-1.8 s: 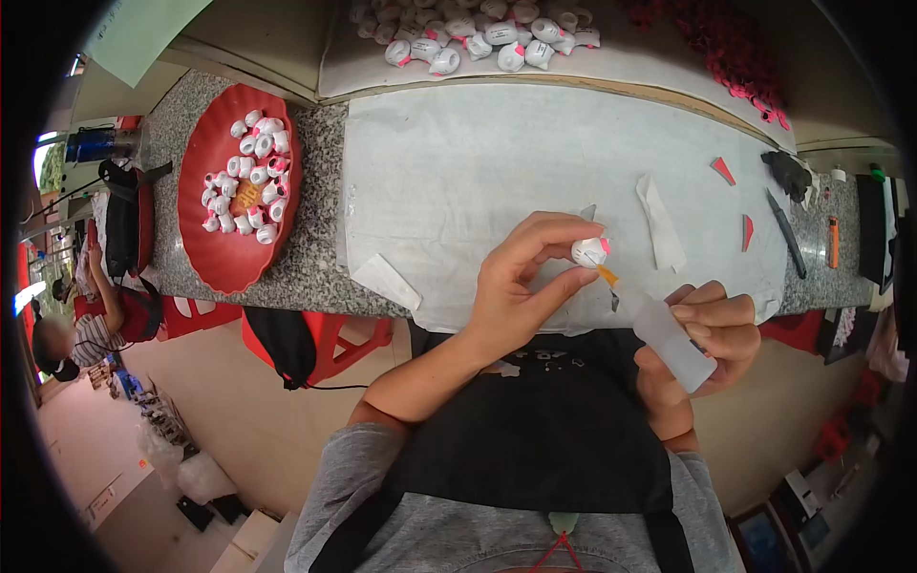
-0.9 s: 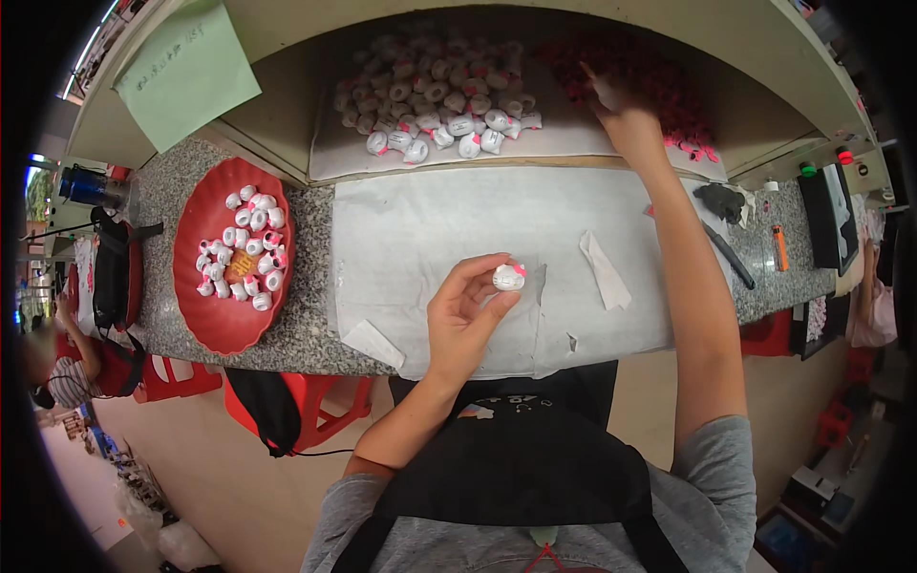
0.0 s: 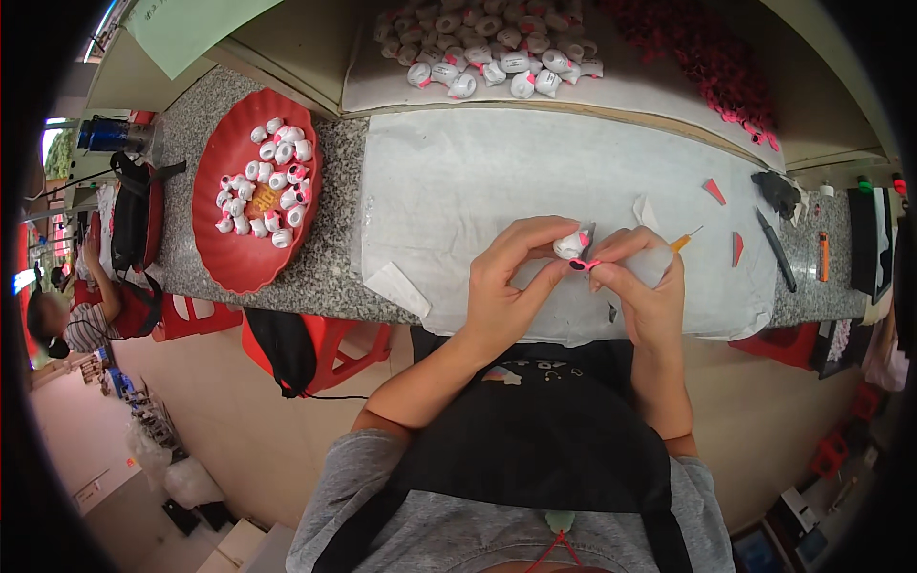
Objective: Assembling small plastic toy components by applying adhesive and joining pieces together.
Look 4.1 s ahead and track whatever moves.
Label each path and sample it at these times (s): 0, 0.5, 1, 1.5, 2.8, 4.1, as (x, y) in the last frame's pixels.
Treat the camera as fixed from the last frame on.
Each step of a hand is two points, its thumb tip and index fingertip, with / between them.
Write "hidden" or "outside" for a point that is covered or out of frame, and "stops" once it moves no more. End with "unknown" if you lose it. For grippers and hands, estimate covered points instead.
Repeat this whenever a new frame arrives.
translucent glue bottle with orange nozzle: (649, 266) (638, 280) (620, 282) (633, 288) (630, 258) (665, 343)
white toy cat head with pink bow: (570, 245) (570, 262) (572, 270) (581, 283) (487, 186) (462, 124)
white toy cat head with pink bow: (461, 86) (461, 86) (461, 86) (461, 86) (461, 86) (560, 252)
tiny pink toy sunglasses: (582, 265) (573, 270) (570, 281) (582, 294) hidden hidden
left hand: (566, 264)/(572, 225) (567, 281)/(568, 246) (562, 289)/(566, 250) (571, 295)/(579, 269) (493, 203)/(497, 167) (557, 276)/(553, 225)
right hand: (597, 270)/(608, 261) (585, 277)/(599, 266) (569, 299)/(580, 245) (578, 302)/(590, 268) (587, 259)/(592, 207) (627, 368)/(682, 333)

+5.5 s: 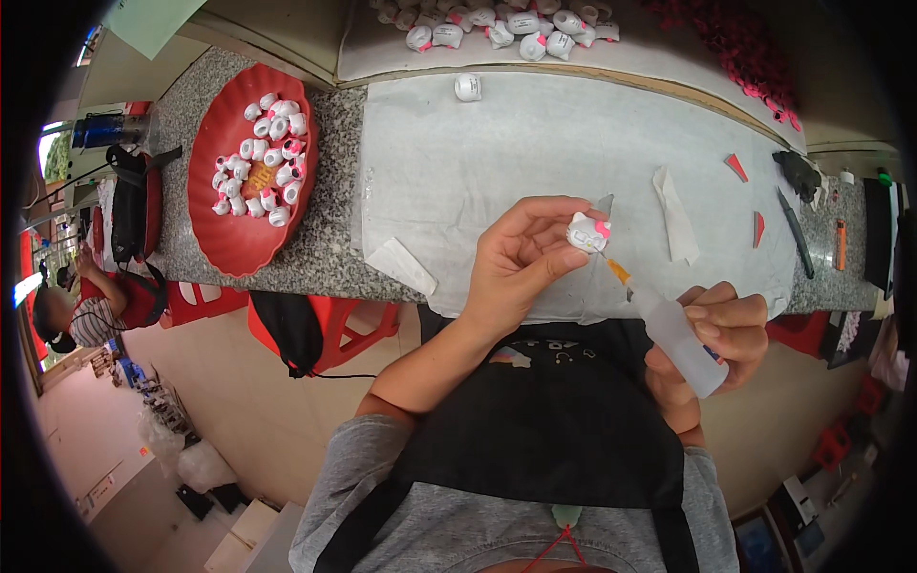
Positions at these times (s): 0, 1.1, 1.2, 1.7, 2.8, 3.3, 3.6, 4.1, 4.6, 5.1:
translucent glue bottle with orange nozzle: (678, 341) (724, 97) (719, 78) (704, 56) (660, 243) (641, 266) (645, 268) (644, 265) (638, 266) (677, 230)
white toy cat head with pink bow: (587, 232) (539, 200) (543, 201) hidden (581, 236) (592, 259) (594, 265) (595, 255) (586, 258) (601, 154)
tiny pink toy sunglasses: hidden hidden hidden hidden (587, 248) (593, 272) (595, 275) hidden hidden hidden
left hand: (584, 257)/(580, 205) (543, 228)/(531, 178) (545, 228)/(533, 176) unknown
right hand: (639, 355)/(703, 330) (706, 109)/(714, 82) (702, 82)/(707, 56) (685, 56)/(695, 45) (610, 250)/(616, 243) (587, 288)/(598, 241) (592, 287)/(602, 249) (596, 271)/(602, 237) (590, 277)/(596, 246) (649, 235)/(674, 185)

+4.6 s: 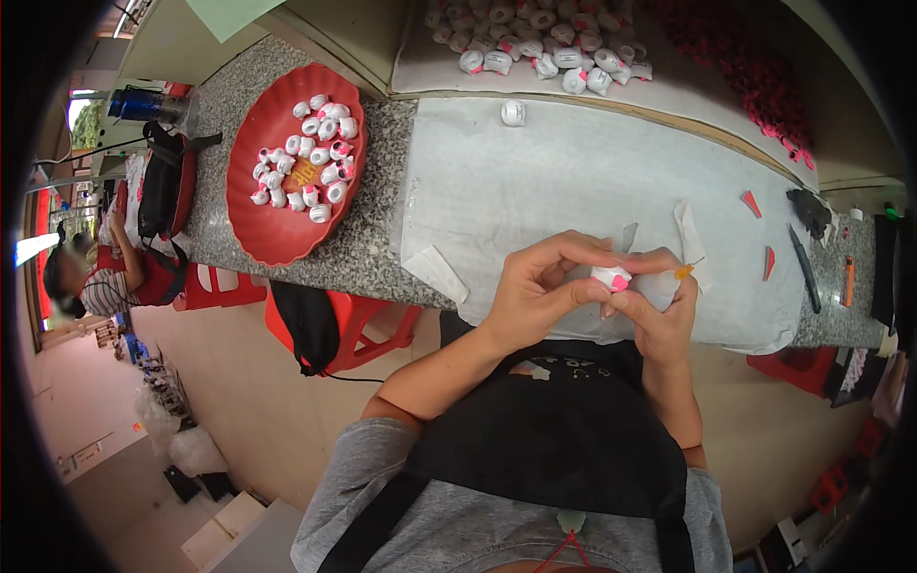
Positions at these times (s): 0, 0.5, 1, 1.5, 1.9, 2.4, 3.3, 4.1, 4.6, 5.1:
translucent glue bottle with orange nozzle: (656, 288) (693, 258) (718, 271) (690, 350) (685, 353) (690, 353) (683, 352) (724, 275) (704, 60) (717, 260)
white toy cat head with pink bow: (610, 278) (630, 185) stops
white toy cat head with pink bow: (471, 62) (471, 58) (576, 194) (604, 246) (606, 250) (607, 253) (608, 258) (569, 218) (583, 224) (597, 231)
left hand: (603, 292)/(608, 262) (487, 69)/(467, 48) (570, 222)/(577, 187) (596, 270)/(596, 219) (598, 274)/(598, 223) unknown
right hand: (613, 296)/(620, 267) (667, 262)/(693, 217) (700, 285)/(718, 257) (643, 365)/(707, 339) (639, 365)/(702, 345) (638, 363)/(703, 345) (643, 358)/(704, 344) (702, 281)/(741, 268) (694, 69)/(703, 52) (665, 251)/(672, 245)

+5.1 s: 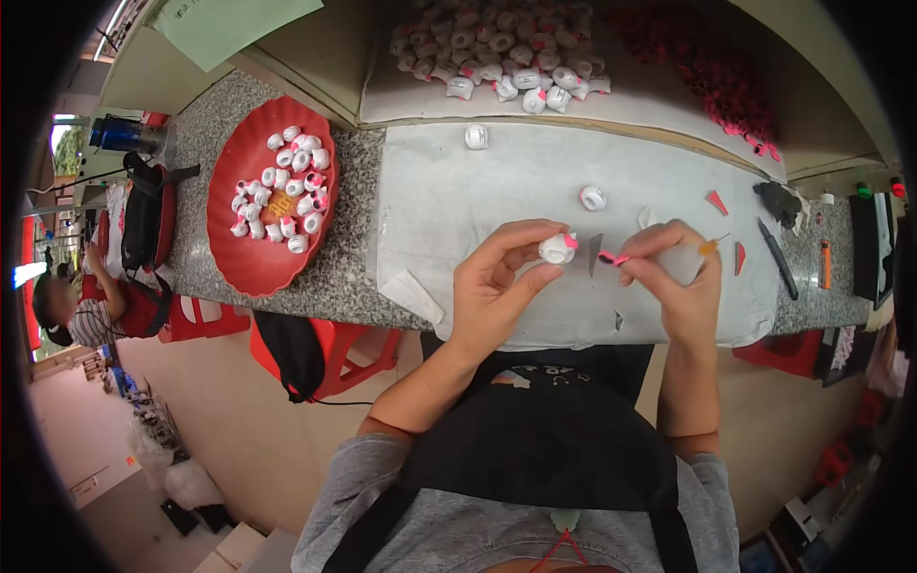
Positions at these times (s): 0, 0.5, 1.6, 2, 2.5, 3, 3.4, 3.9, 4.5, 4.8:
translucent glue bottle with orange nozzle: (682, 262) (645, 289) (632, 264) (650, 266) (701, 282) (667, 354) (658, 354) (662, 355) (653, 354) (655, 352)
white toy cat head with pink bow: (559, 248) (578, 274) (543, 231) (537, 176) stops
white toy cat head with pink bow: (460, 87) (460, 87) (460, 87) (460, 86) (529, 213) (567, 262) (569, 263) stops
tiny pink toy sunglasses: (612, 258) (579, 285) (556, 204) (546, 177) stops
left hand: (556, 272)/(551, 227) (570, 293)/(577, 257) (544, 252)/(554, 215) (466, 91)/(448, 72) (530, 226)/(528, 196) (566, 286)/(560, 236) unknown
right hand: (630, 259)/(637, 253) (594, 291)/(605, 277) (588, 272)/(595, 219) (644, 283)/(655, 240) (688, 301)/(709, 265) (620, 375)/(681, 342) (614, 370)/(674, 342) (622, 365)/(681, 344) (608, 366)/(669, 342) (609, 368)/(668, 339)

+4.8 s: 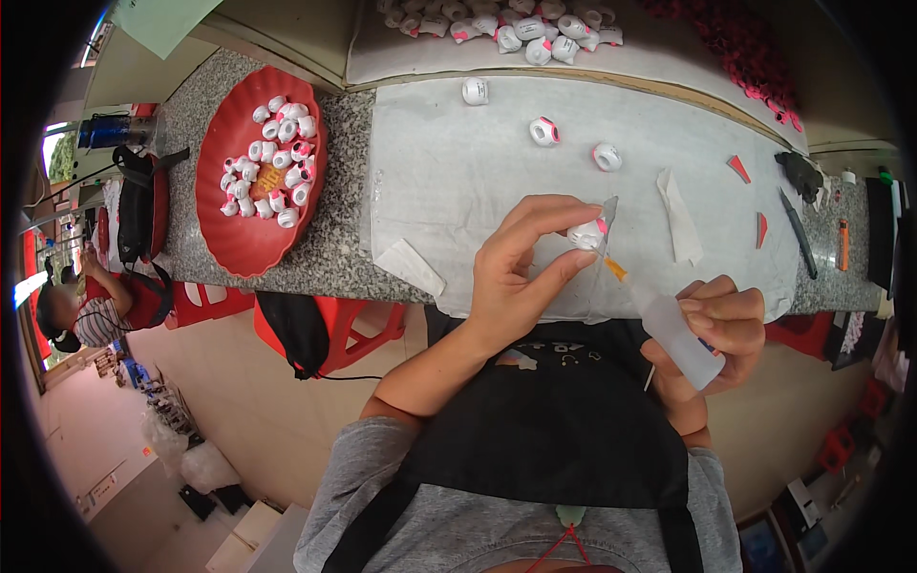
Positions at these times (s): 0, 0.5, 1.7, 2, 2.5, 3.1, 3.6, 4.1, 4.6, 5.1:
translucent glue bottle with orange nozzle: (676, 337) (721, 82) (651, 38) (726, 143) (748, 244) (700, 228) (700, 240) (668, 217) (695, 206) (713, 198)
white toy cat head with pink bow: (587, 233) (498, 216) (449, 194) (544, 163) (663, 191) (659, 194) (654, 215) (617, 195) (544, 145) (544, 145)
tiny pink toy sunglasses: hidden hidden hidden (675, 106) (674, 230) (647, 219) (641, 239) hidden hidden hidden
left hand: (585, 260)/(591, 214) (507, 245)/(488, 191) (456, 222)/(441, 164) (541, 194)/(526, 131) (634, 220)/(647, 166) (625, 220)/(636, 174) (624, 237)/(634, 199) (603, 218)/(608, 184) (556, 76)/(564, 45) (572, 55)/(569, 19)
right hand: (625, 352)/(691, 323) (703, 89)/(706, 65) (646, 53)/(642, 25) (684, 122)/(684, 112) (690, 240)/(706, 230) (642, 237)/(653, 191) (635, 249)/(651, 208) (612, 225)/(617, 188) (659, 207)/(679, 144) (704, 218)/(707, 172)

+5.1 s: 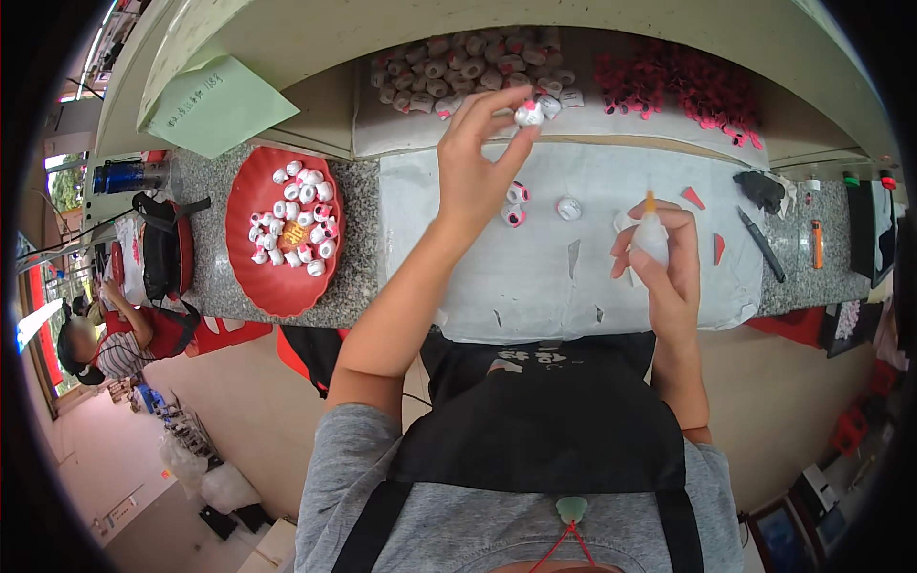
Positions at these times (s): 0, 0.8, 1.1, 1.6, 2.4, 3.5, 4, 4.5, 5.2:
translucent glue bottle with orange nozzle: (649, 241) (666, 313) (656, 320) (660, 326) (650, 323) (672, 128) (649, 253) (629, 251) (616, 268)
white toy cat head with pink bow: (529, 113) (556, 230) (561, 238) (567, 243) (573, 246) (502, 211) (545, 224) (556, 242) (564, 266)
tiny pink toy sunglasses: hidden hidden hidden hidden hidden (633, 116) (584, 255) (561, 252) (565, 278)
left hand: (533, 131)/(529, 102) (558, 255)/(548, 204) (562, 263)/(556, 211) (567, 269)/(562, 217) (576, 271)/(577, 229) (512, 230)/(497, 186) (547, 247)/(538, 198) (555, 262)/(555, 224) (552, 282)/(557, 249)
right hand: (640, 258)/(645, 219) (624, 337)/(689, 302) (607, 342)/(675, 310) (614, 345)/(681, 313) (609, 345)/(670, 312) (636, 127)/(643, 121) (598, 259)/(606, 249) (576, 253)/(585, 245) (565, 284)/(567, 243)

